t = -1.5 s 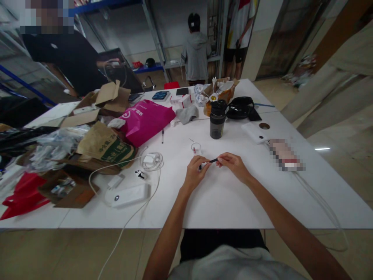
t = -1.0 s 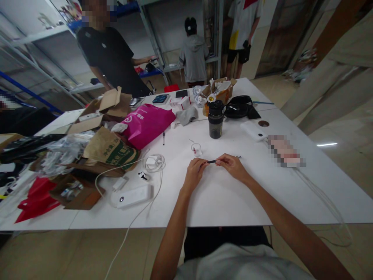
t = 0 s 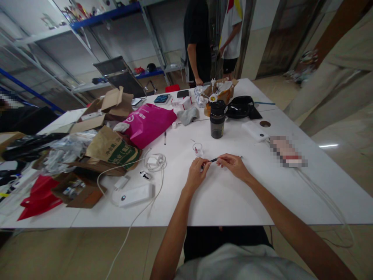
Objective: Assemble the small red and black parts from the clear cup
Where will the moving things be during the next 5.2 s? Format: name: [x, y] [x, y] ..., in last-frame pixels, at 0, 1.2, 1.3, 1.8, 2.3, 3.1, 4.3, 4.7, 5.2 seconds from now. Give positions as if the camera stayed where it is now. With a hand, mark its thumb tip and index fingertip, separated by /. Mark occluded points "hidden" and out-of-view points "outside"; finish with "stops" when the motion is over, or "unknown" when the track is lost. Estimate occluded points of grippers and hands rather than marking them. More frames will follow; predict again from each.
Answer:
black plastic connector sleeve: [212, 160] [201, 156] [199, 154] [210, 163] [210, 164] [207, 164] stops
small metal connector pin: [218, 159] [223, 156] [225, 154] [241, 149] [243, 157] stops
left hand: [211, 164]/[210, 164] [198, 156]/[202, 158] [196, 154]/[199, 157] [212, 165]/[210, 165] [211, 168]/[207, 171] [207, 168]/[205, 171] [199, 162]/[197, 167] [197, 161]/[193, 157] [197, 176]/[197, 160]
right hand: [218, 161]/[217, 162] [225, 154]/[224, 153] [227, 153]/[226, 152] [242, 150]/[241, 149] [244, 158]/[243, 156] [242, 158]/[241, 156] [247, 154]/[245, 153] [240, 157]/[240, 154] [205, 176]/[202, 162]

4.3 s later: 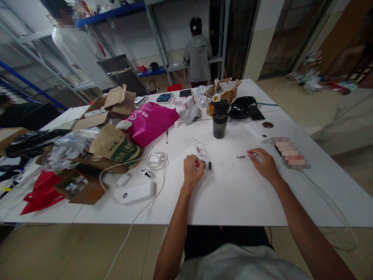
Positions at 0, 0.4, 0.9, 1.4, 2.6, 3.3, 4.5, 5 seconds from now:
left hand: [201, 161]/[199, 166] [199, 160]/[195, 156] [198, 175]/[198, 159] [203, 174]/[202, 162] [202, 174]/[199, 163] [202, 174]/[200, 162] stops
right hand: [249, 154]/[247, 153] [243, 157]/[242, 154] [206, 175]/[204, 162] [205, 173]/[201, 163] [207, 174]/[205, 163] stops

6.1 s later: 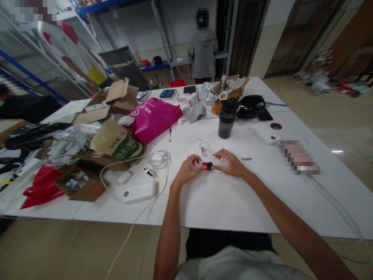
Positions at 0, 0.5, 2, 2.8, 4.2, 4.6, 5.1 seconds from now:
red plastic connector sleeve: [203, 149] [203, 149] [217, 163] [216, 162] [207, 156] [218, 161] [215, 164]
small metal connector pin: hidden hidden [223, 163] [223, 161] [240, 157] [258, 155] [253, 158]
left hand: [205, 167]/[201, 162] [186, 152]/[185, 152] [216, 165]/[217, 164] [216, 166]/[217, 163] [208, 160]/[205, 158] [220, 166]/[222, 163] [220, 171]/[220, 169]
right hand: [212, 168]/[212, 157] [202, 148]/[203, 146] [223, 163]/[223, 164] [223, 162]/[222, 163] [240, 154]/[239, 152] [259, 156]/[258, 156] [254, 159]/[253, 158]

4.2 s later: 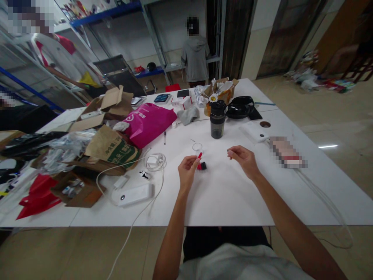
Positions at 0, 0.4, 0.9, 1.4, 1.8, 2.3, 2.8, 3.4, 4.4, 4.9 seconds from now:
red plastic connector sleeve: [200, 156] [211, 160] [209, 163] [207, 163] stops
small metal connector pin: [229, 155] [247, 153] [243, 155] stops
left hand: [199, 159]/[197, 158] [212, 165]/[214, 162] [213, 170]/[213, 168] [212, 168]/[211, 168] [211, 167]/[211, 167] [209, 166]/[209, 164] [212, 174]/[208, 160] [210, 172]/[207, 162] stops
right hand: [229, 152]/[229, 151] [248, 154]/[248, 154] [245, 156]/[244, 155] [243, 156]/[242, 155] [244, 156]/[242, 155] [243, 155]/[241, 154] [246, 154]/[244, 151] stops

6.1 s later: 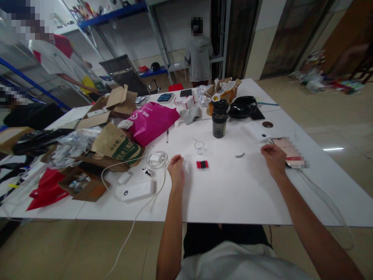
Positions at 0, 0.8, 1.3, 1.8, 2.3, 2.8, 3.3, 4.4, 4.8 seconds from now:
left hand: [183, 159]/[179, 157] [187, 156]/[185, 158] [187, 157]/[186, 157] [187, 156]/[187, 157] [182, 152]/[180, 162] [177, 146]/[176, 159] stops
right hand: [261, 149]/[263, 148] [233, 158]/[236, 156] [206, 172]/[205, 163] [206, 171]/[206, 164] [239, 144]/[249, 152] [261, 137]/[267, 149] [258, 138]/[265, 150] [257, 139]/[264, 150] unknown

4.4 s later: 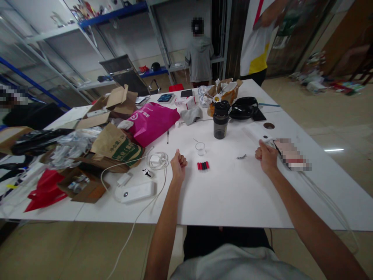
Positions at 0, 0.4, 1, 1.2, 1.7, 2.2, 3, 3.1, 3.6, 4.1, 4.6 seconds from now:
left hand: [179, 148]/[177, 161] [179, 148]/[177, 161] [178, 147]/[177, 161] [179, 148]/[178, 161] [179, 148]/[178, 161] [178, 148]/[177, 160] [180, 149]/[179, 159] [180, 149]/[179, 159] [180, 149]/[179, 159] [181, 149]/[180, 159] [195, 158]/[189, 160]

